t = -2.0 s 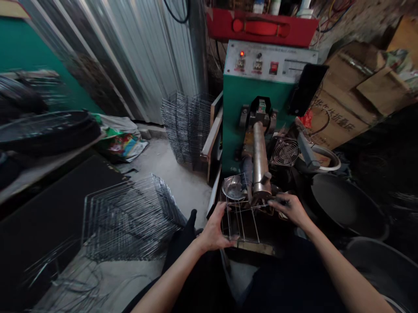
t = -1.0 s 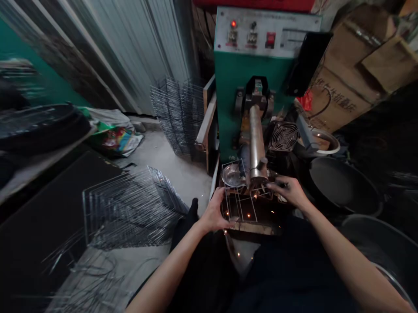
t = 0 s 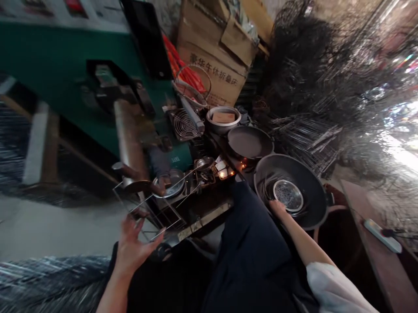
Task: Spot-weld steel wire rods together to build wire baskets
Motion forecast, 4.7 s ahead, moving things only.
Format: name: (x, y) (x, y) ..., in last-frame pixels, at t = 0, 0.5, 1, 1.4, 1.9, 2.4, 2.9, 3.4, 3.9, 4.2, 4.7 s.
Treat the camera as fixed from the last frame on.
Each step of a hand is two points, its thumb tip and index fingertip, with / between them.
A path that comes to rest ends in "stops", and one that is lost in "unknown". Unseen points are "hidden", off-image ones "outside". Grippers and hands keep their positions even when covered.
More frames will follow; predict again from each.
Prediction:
wire basket with arched handle: (152, 207) (151, 206) (160, 223) (164, 236) (165, 234) (164, 226) (168, 221) (167, 220) (165, 238) (169, 255) (167, 242)
U-shaped wire rod: hidden (278, 188) (239, 152) (197, 187) (192, 198) (190, 192) (190, 190) (188, 188) (194, 195) (198, 209) (196, 205)
left hand: (164, 227)/(143, 214) (165, 227)/(142, 212) (165, 250)/(143, 230) (165, 267)/(138, 243) (170, 265)/(134, 243) (170, 255)/(134, 236) (171, 248)/(140, 227) (169, 247)/(141, 223) (163, 270)/(135, 241) outside/(115, 253) (171, 283)/(141, 250)
right hand: (266, 207)/(270, 206) (287, 181)/(288, 180) (251, 147)/(252, 153) (210, 164)/(223, 171) (201, 178)/(214, 182) (200, 172)/(211, 175) (201, 170)/(212, 172) (200, 169)/(212, 171) (210, 183)/(218, 185) (219, 205)/(216, 200) (210, 197)/(216, 196)

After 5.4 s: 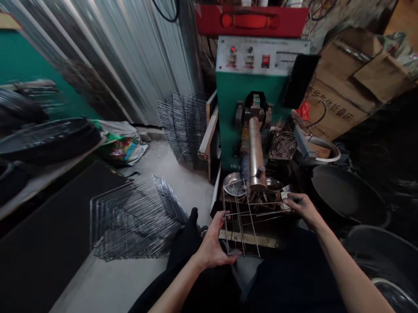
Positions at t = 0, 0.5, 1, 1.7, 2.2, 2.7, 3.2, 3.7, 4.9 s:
wire basket with arched handle: (243, 220) (243, 215) (244, 214) (242, 206) (242, 200) (241, 219) outside outside outside
right hand: (282, 199)/(294, 207) (280, 197)/(285, 202) (287, 198)/(291, 202) (272, 196)/(280, 204) (271, 191)/(279, 199) (297, 208)/(293, 202) (275, 226)/(269, 224) (277, 228)/(270, 223) (276, 224)/(273, 220)

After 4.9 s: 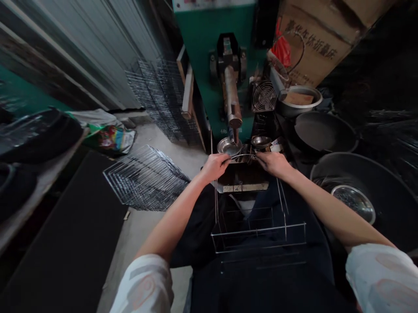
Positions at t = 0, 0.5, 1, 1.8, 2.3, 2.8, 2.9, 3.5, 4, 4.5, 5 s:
wire basket with arched handle: (256, 224) (252, 228) (255, 227) (252, 218) (252, 211) (253, 212) (252, 213) (254, 212) (257, 217) (249, 207) (241, 203)
left hand: (230, 159)/(231, 161) (228, 162)/(231, 162) (233, 161)/(234, 163) (229, 153)/(228, 158) (225, 148)/(223, 154) (225, 147)/(225, 152) (225, 148)/(224, 152) (225, 148)/(225, 153) (213, 184)/(214, 171) (223, 224)/(226, 204) (226, 206)/(220, 188)
right hand: (257, 158)/(256, 158) (253, 159)/(252, 158) (256, 160)/(256, 160) (252, 152)/(253, 154) (248, 146)/(250, 148) (247, 146)/(249, 148) (247, 146)/(249, 147) (248, 146)/(248, 147) (276, 166)/(273, 168) (298, 180)/(292, 175) (340, 198)/(343, 197)

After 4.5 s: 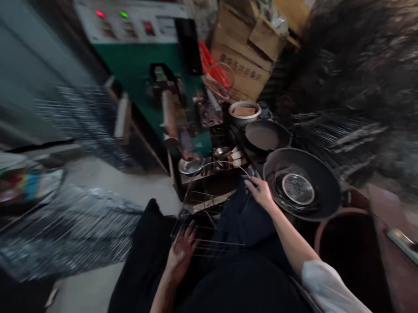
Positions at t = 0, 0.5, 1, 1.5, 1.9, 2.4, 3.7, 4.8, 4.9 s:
wire basket with arched handle: (209, 222) (201, 220) (171, 188) (174, 183) (168, 184) (169, 185) (163, 185) (160, 178) (158, 177)
left hand: (184, 250)/(188, 226) (181, 228)/(177, 210) (176, 214)/(156, 198) (176, 208)/(158, 189) (172, 208)/(154, 188) (172, 211)/(153, 190) (168, 211)/(151, 190) (162, 202)/(146, 182) (162, 201)/(145, 181)
right hand: (247, 182)/(244, 178) (291, 186)/(294, 185) (292, 194)/(293, 194) (298, 187)/(299, 186) (286, 174)/(287, 176) (200, 168)/(193, 168) (192, 165)/(184, 166) (191, 157)/(189, 158) (190, 158)/(188, 159)

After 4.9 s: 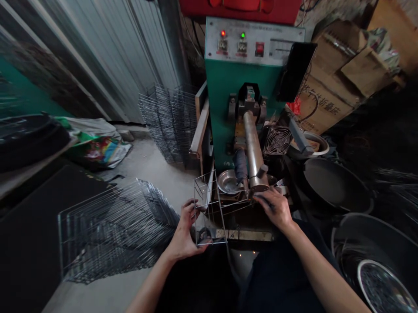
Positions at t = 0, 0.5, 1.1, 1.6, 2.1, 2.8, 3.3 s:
wire basket with arched handle: (214, 207) (212, 208) (210, 217) (208, 208) (203, 202) (196, 190) (196, 183)
left hand: (209, 239)/(199, 206) (208, 240)/(197, 206) (188, 270)/(188, 212) (189, 308)/(180, 215) (164, 309)/(167, 200) (173, 307)/(158, 193) (174, 265)/(162, 179)
right hand: (255, 197)/(252, 196) (360, 255)/(362, 261) (367, 267)/(374, 275) (264, 225)/(251, 220) (262, 216)/(249, 211) (259, 208)/(246, 204) (267, 202)/(258, 201)

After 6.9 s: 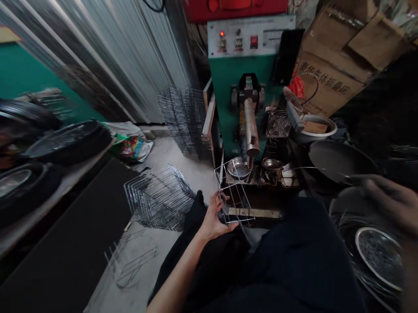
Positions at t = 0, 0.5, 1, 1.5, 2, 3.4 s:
rectangular wire basket frame: (235, 193) (235, 191) (236, 187) (241, 179) (241, 179) (241, 174)
U-shaped wire rod: (320, 172) (279, 179) (263, 177) (259, 173) (257, 171) (262, 170)
left hand: (236, 222)/(222, 192) (236, 218)/(222, 189) (239, 215)/(224, 185) (239, 205)/(229, 179) (238, 203)/(227, 175) (240, 195)/(229, 170)
right hand: (353, 181)/(346, 182) (297, 174)/(303, 186) (277, 174)/(289, 183) (265, 170)/(275, 176) (264, 166)/(273, 173) (276, 161)/(282, 169)

